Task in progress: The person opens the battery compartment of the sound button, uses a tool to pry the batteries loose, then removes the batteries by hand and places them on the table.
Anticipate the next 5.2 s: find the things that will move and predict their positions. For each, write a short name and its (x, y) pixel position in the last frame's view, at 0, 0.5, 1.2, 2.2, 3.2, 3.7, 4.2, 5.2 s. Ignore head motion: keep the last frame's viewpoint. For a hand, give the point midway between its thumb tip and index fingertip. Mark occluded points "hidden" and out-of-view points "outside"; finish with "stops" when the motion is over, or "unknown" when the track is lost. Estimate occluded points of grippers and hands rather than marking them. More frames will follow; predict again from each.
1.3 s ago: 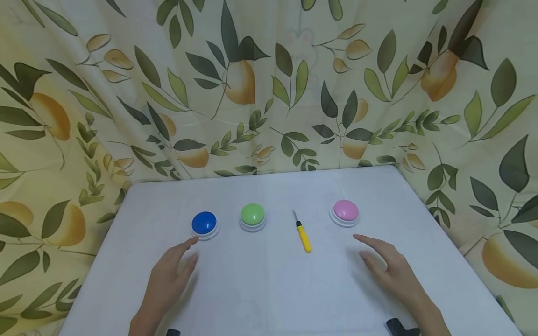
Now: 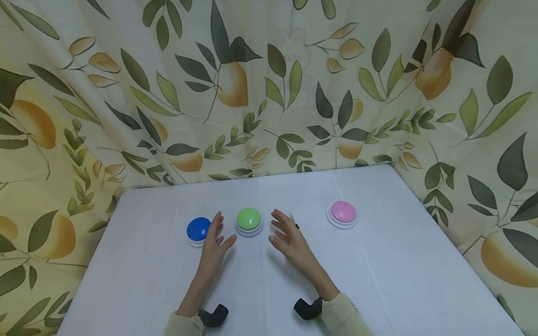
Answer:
green and white sound button: (249, 221) (249, 221) (249, 220) (248, 222) (256, 229) (258, 234) (260, 237) (256, 233)
left hand: (238, 223) (242, 215) (256, 218) (257, 220) (257, 222) (262, 223) (264, 226) (266, 233)
right hand: (281, 222) (270, 212) (264, 218) (264, 223) (271, 221) (272, 221) (270, 221) (272, 225)

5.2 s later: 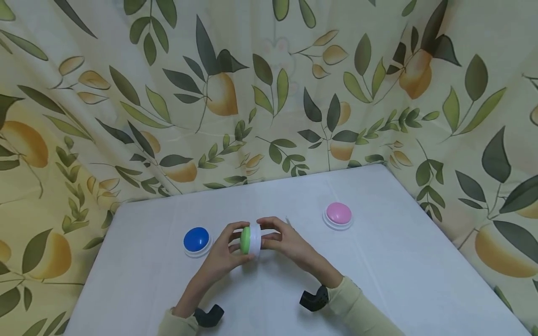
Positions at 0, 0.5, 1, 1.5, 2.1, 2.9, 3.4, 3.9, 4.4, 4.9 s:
green and white sound button: (251, 239) (250, 240) (250, 239) (248, 239) (251, 239) (250, 243) (249, 243) (246, 240) (243, 237) (241, 236)
right hand: (267, 230) (267, 231) (266, 231) (267, 237) (270, 240) (272, 242) (272, 241) (273, 239) (276, 232) (274, 226)

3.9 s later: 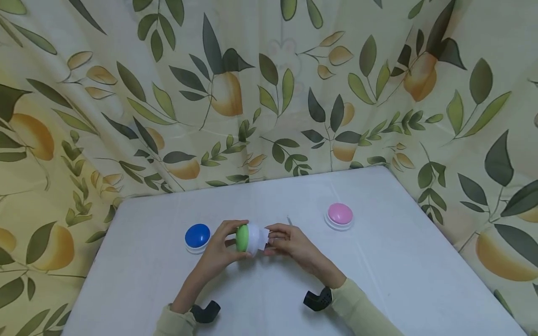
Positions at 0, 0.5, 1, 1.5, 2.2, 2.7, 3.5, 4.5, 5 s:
green and white sound button: (248, 238) (245, 234) (243, 234) (241, 232) (237, 233) (236, 237) (237, 237) stops
left hand: (260, 238) (257, 235) (255, 233) (253, 229) (239, 220) (235, 219) (238, 220) (241, 221) (245, 223)
right hand: (275, 237) (277, 231) (276, 225) (274, 225) (275, 224) (277, 225) (297, 229) (305, 227) (296, 221)

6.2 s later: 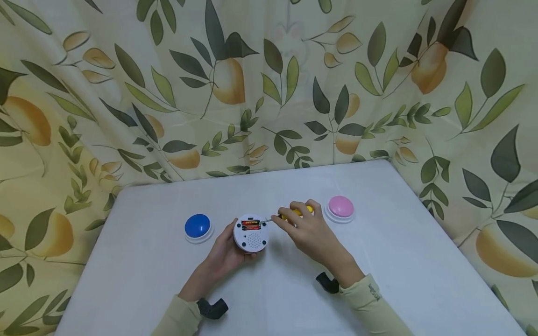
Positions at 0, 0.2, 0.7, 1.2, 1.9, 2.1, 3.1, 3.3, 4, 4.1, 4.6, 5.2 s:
green and white sound button: (250, 232) (251, 234) (249, 232) (249, 233) (250, 234) (250, 234) (260, 221) (264, 219) (267, 217) (265, 217) (256, 216) (254, 215)
yellow-handled screwdriver: (287, 216) (287, 216) (289, 214) (286, 217) (282, 221) (282, 220) (279, 224) (280, 227) (289, 228) (289, 228) (282, 234) (280, 240)
red and black battery: (250, 223) (252, 224) (248, 222) (249, 222) (249, 224) (249, 224) (253, 212) (256, 213) (259, 215) (257, 215) (249, 214) (246, 214)
right hand: (289, 222) (289, 224) (291, 220) (292, 220) (290, 219) (291, 219) (289, 225) (290, 226) (303, 235) (303, 237) (292, 238) (288, 244)

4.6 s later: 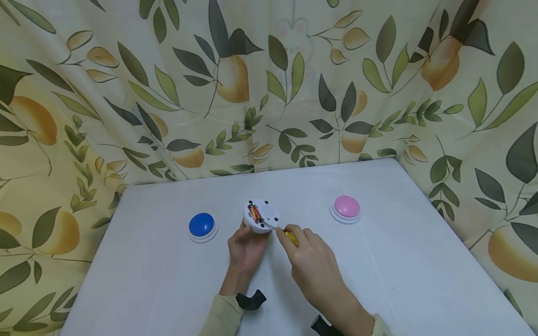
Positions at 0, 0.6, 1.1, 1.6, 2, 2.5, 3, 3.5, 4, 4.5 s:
green and white sound button: (261, 216) (258, 215) (259, 216) (260, 217) (258, 216) (259, 215) (251, 217) (257, 226) (256, 229) (256, 238)
yellow-handled screwdriver: (287, 235) (285, 241) (283, 243) (282, 242) (275, 242) (279, 233) (287, 235) (292, 239) stops
red and black battery: (253, 214) (250, 214) (251, 215) (252, 215) (249, 214) (250, 212) (242, 212) (251, 217) (253, 219) (255, 227)
right hand: (296, 240) (292, 245) (290, 247) (287, 242) (283, 240) (290, 235) (298, 234) (303, 239) (302, 240) (294, 238)

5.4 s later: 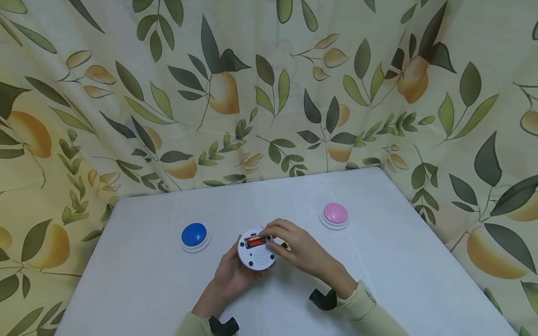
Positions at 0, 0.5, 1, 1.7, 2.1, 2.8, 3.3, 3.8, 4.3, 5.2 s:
green and white sound button: (256, 249) (259, 251) (259, 253) (257, 252) (255, 252) (250, 249) (237, 236) (237, 231) (242, 229) (243, 230)
red and black battery: (255, 239) (258, 241) (258, 241) (261, 241) (262, 241) (277, 228) (282, 224) stops
left hand: (263, 233) (263, 236) (263, 235) (260, 236) (257, 235) (255, 233) (240, 225) (242, 219) stops
right hand: (273, 242) (273, 243) (273, 242) (274, 243) (273, 241) (287, 230) (292, 226) (295, 225) (292, 223) (287, 217)

